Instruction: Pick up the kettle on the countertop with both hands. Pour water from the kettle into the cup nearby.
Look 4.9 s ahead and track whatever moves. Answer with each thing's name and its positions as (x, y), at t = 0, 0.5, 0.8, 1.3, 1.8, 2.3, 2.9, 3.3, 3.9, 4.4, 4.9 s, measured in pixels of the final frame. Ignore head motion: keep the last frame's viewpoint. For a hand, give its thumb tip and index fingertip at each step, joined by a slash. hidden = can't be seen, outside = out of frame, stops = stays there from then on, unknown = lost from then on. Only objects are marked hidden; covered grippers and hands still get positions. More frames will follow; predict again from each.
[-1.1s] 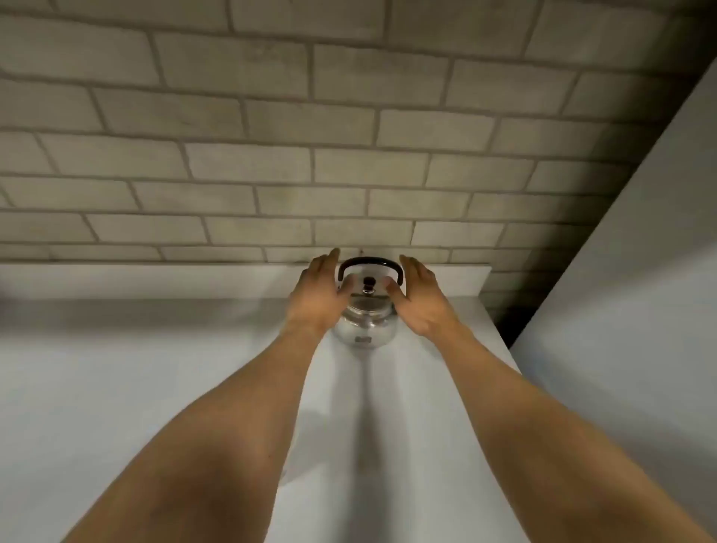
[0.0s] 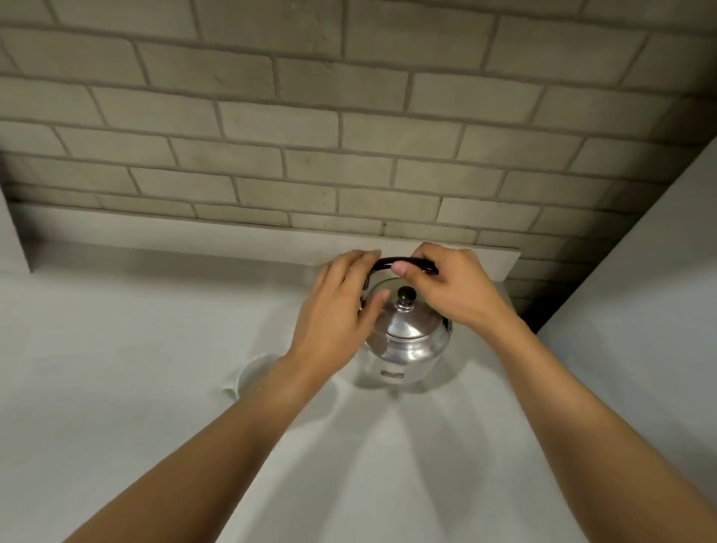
silver kettle with black handle: (403, 329) (398, 390) (388, 387) (383, 387) (388, 379) (394, 372) (398, 365) (396, 359) (395, 359) (392, 359) (384, 363)
left hand: (383, 289)/(376, 255) (386, 416)/(374, 369) (378, 414)/(364, 367) (363, 408)/(351, 363) (366, 403)/(350, 358) (369, 393)/(353, 348) (370, 387)/(351, 342) (369, 383)/(350, 341) (369, 381)/(350, 339) (364, 378)/(345, 338) (359, 384)/(342, 343)
right hand: (395, 260)/(411, 275) (381, 322)/(401, 335) (353, 318)/(365, 317) (295, 325)/(315, 318) (278, 329)/(304, 320) (269, 327)/(300, 320) (267, 324)/(297, 315) (263, 320)/(300, 313) (263, 317)/(304, 310) (263, 315)/(305, 307) (255, 321)/(296, 312)

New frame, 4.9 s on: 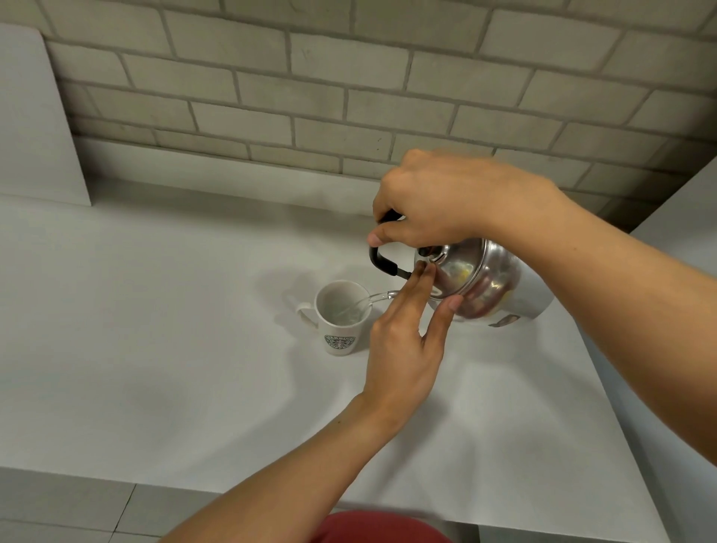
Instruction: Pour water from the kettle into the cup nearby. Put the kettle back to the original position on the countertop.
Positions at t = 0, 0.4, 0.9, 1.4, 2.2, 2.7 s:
silver kettle with black handle: (483, 273) (474, 291) (475, 299) (471, 288) (426, 221) (430, 210)
left hand: (448, 297)/(429, 264) (449, 311)/(431, 273) (434, 250)/(420, 217) (441, 235)/(450, 224) (405, 185)/(413, 173) (427, 167)/(427, 144)
right hand: (363, 234)/(393, 231) (387, 230)/(399, 232) (473, 227)/(467, 229) (494, 240)/(479, 221) (457, 196)/(445, 182) (465, 188)/(471, 162)

